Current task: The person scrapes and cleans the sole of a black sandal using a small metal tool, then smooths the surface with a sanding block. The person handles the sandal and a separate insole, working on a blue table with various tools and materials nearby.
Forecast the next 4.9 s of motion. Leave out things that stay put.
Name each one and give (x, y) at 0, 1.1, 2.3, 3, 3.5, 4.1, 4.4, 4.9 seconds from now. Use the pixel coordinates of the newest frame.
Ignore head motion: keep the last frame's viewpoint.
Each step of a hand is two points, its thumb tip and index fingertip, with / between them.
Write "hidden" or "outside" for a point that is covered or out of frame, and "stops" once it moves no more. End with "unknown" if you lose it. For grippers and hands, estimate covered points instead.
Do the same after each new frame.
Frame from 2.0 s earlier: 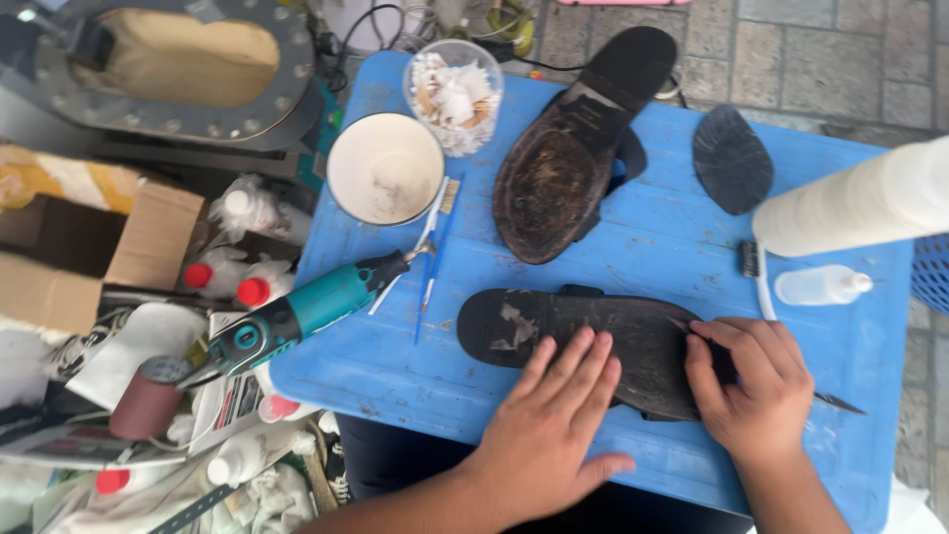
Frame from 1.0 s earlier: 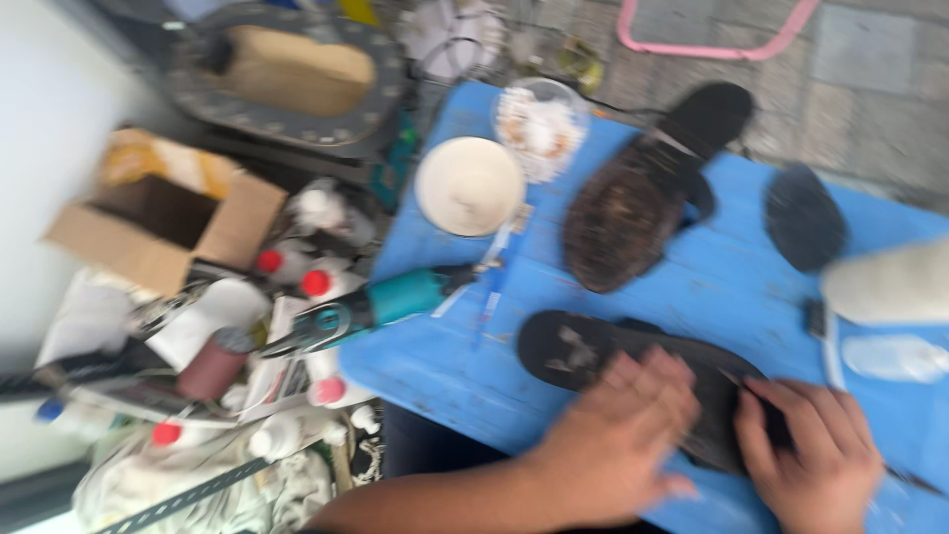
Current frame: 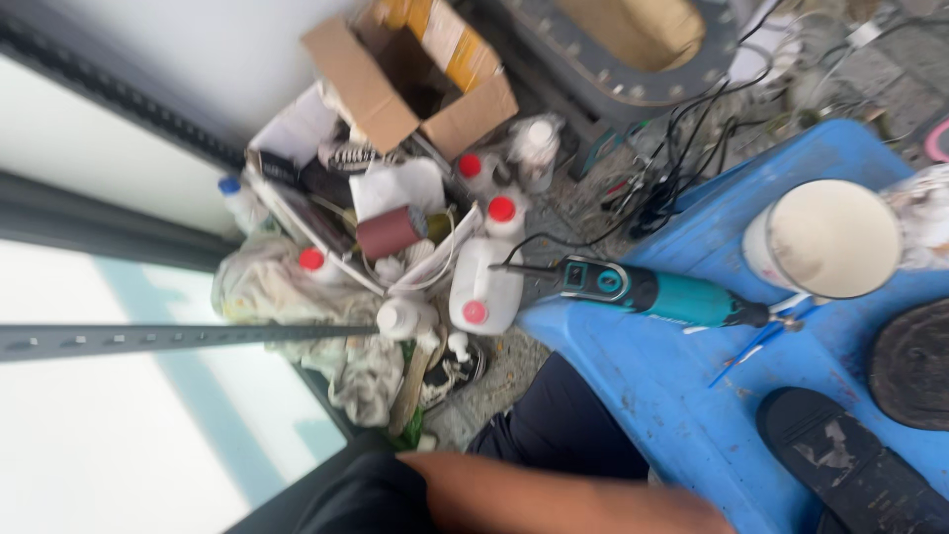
black sandal with scuffed heel: (890, 497) (890, 497) (890, 497) (890, 497) (890, 497) (890, 497) (686, 397) (681, 399)
double-ended metal scraper: hidden (848, 461) (902, 526) outside outside stops
small reddish sandpaper piece: hidden hidden hidden hidden (782, 432) (838, 444) (799, 435) (795, 418)
right hand: (855, 451)/(872, 453) (754, 401)/(778, 398) (832, 468)/(857, 468) (891, 472)/(906, 465) (792, 469)/(816, 426) (829, 445)/(871, 416) (779, 441)/(791, 401) (773, 417)/(788, 419)

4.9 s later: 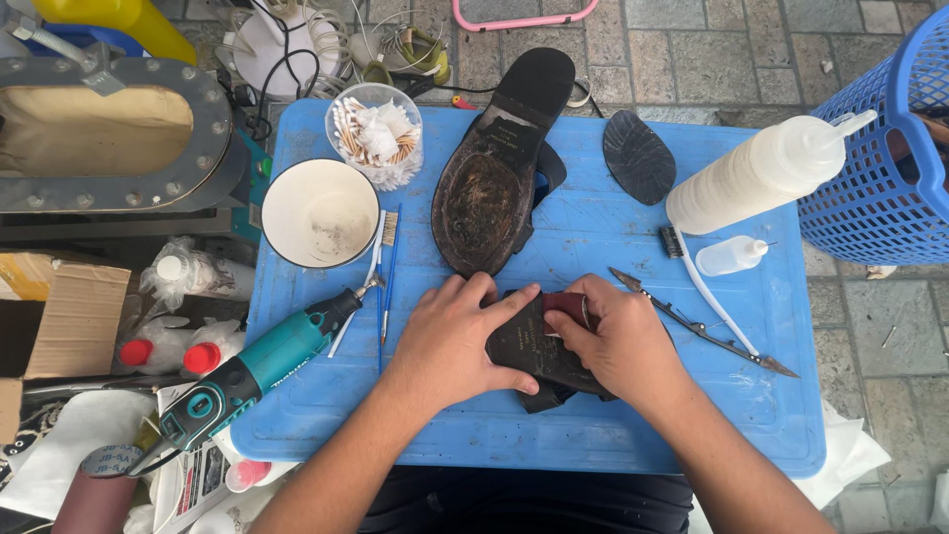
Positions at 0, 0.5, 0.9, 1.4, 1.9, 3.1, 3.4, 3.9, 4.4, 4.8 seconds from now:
small reddish sandpaper piece: (566, 311) (569, 334) (573, 359) (568, 326) (568, 359) (562, 325) (560, 326) (573, 362) (564, 331) (563, 333)
right hand: (552, 322)/(565, 315) (561, 338)/(585, 341) (557, 349)/(580, 355) (556, 338)/(578, 346) (552, 346)/(572, 349) (552, 339)/(574, 339) (551, 338)/(571, 341) (557, 353)/(578, 354) (554, 340)/(575, 344) (554, 340)/(573, 342)

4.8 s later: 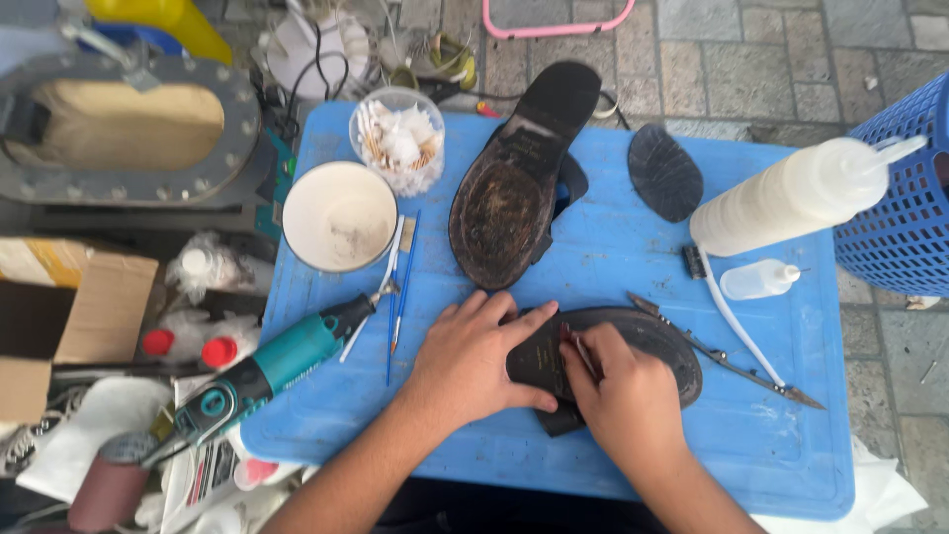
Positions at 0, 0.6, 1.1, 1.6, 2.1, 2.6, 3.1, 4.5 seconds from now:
small reddish sandpaper piece: (578, 347) (582, 343) (590, 360) (589, 360) (580, 349) (579, 367) (629, 312) (796, 322)
left hand: (550, 412)/(552, 305) (551, 410)/(553, 302) (553, 409)/(555, 299) (554, 410)/(556, 300) (552, 410)/(553, 301) (552, 411)/(554, 301) (557, 405)/(557, 299) (530, 283)/(508, 218)
right hand: (569, 354)/(589, 357) (569, 350)/(589, 354) (571, 352)/(593, 356) (570, 359)/(589, 362) (567, 349)/(585, 352) (568, 364)/(585, 364) (608, 320)/(628, 319) (791, 320)/(809, 313)

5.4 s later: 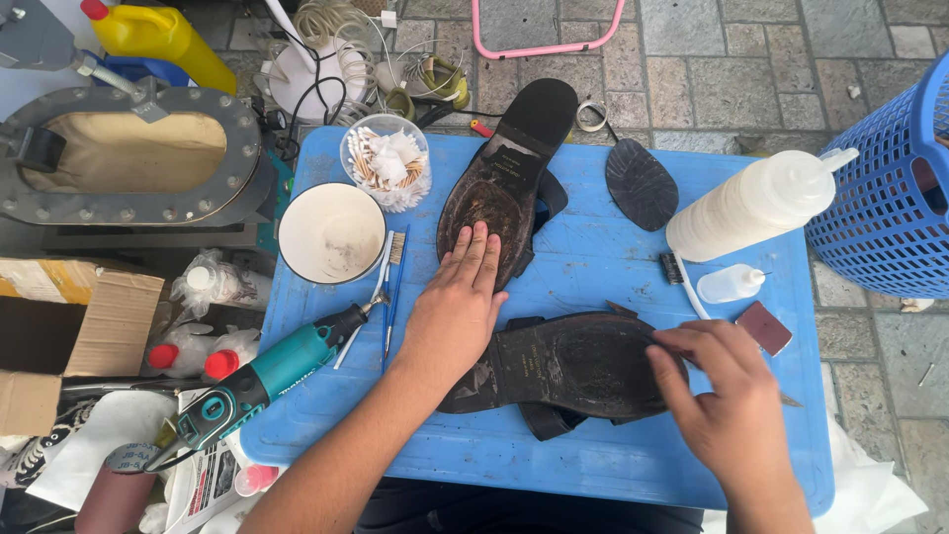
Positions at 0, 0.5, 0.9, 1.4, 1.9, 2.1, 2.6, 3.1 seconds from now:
black sandal with scuffed heel: (549, 366) (550, 364) (524, 346) (511, 309) (496, 265) stops
black sandal with worn brown sole: (503, 179) (517, 178) (517, 181) (527, 273) (511, 412) (519, 413) (553, 438) (535, 400)
black oval sole pad: (641, 184) (641, 184) (641, 184) (641, 184) (612, 165) (590, 177) (556, 256) (543, 264)
left hand: (505, 297)/(491, 240) (542, 261)/(489, 204) (546, 243)/(465, 156) (507, 390)/(432, 244) (452, 510)/(457, 379) (461, 503)/(477, 378) (472, 468)/(496, 429) (452, 429)/(466, 383)
right hand: (655, 353)/(666, 337) (569, 433)/(585, 316) (580, 391)/(552, 299) (565, 277)/(539, 222) (631, 160)/(630, 141) (611, 171)/(618, 153) (609, 292)/(640, 280) (603, 310)/(632, 291)

